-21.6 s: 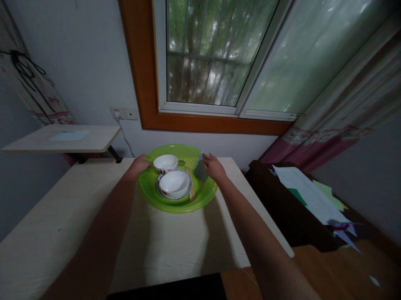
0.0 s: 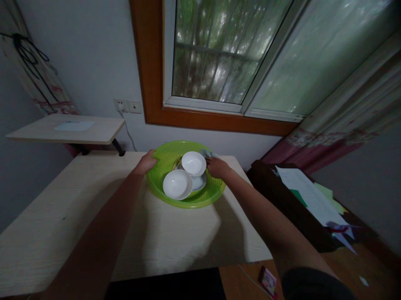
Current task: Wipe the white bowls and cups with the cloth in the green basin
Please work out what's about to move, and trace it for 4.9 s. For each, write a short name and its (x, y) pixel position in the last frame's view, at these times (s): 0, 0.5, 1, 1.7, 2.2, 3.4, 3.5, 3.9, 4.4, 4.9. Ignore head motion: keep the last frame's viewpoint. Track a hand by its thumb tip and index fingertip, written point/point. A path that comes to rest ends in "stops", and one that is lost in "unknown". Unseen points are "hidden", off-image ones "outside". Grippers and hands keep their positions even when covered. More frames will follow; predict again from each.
grey cloth: (208, 156) (205, 199) (204, 198) (210, 156) (216, 174) (220, 169) (220, 165) (203, 168) (201, 167) (200, 163)
right hand: (206, 173)/(206, 169) (192, 199)/(200, 203) (194, 199)/(198, 202) (208, 168)/(202, 165) (212, 181)/(216, 187) (224, 168)/(223, 164) (223, 164)/(223, 159) (204, 157)/(210, 151) (204, 158)/(206, 156) (205, 163)/(204, 154)

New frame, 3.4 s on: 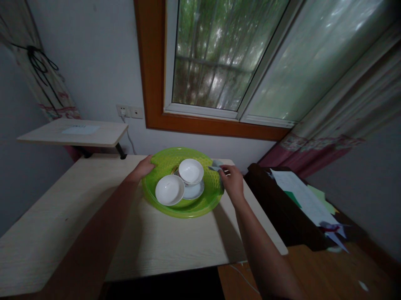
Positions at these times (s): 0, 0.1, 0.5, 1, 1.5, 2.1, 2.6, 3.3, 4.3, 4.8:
grey cloth: (217, 171) (217, 167) (201, 170) (199, 169) (198, 165) (193, 172) (205, 163) stops
white bowl: (191, 172) (191, 172) (191, 172) (191, 172) (191, 172) (191, 172) (191, 172) (191, 172) (195, 168) (192, 161)
left hand: (155, 167)/(158, 160) (156, 167)/(158, 160) (155, 167)/(156, 159) (156, 166)/(156, 158) (155, 166)/(156, 158) (155, 167)/(156, 159) (154, 166)/(154, 159) (177, 162)/(178, 162) (178, 165)/(178, 166) (175, 161)/(177, 160)
right hand: (221, 170)/(220, 167) (220, 167)/(220, 162) (202, 160)/(208, 154) (202, 161)/(204, 159) (204, 165)/(203, 157) (197, 174)/(197, 169) (209, 160)/(209, 160) (208, 161)/(205, 158) (208, 162)/(205, 158) (209, 161)/(210, 154)

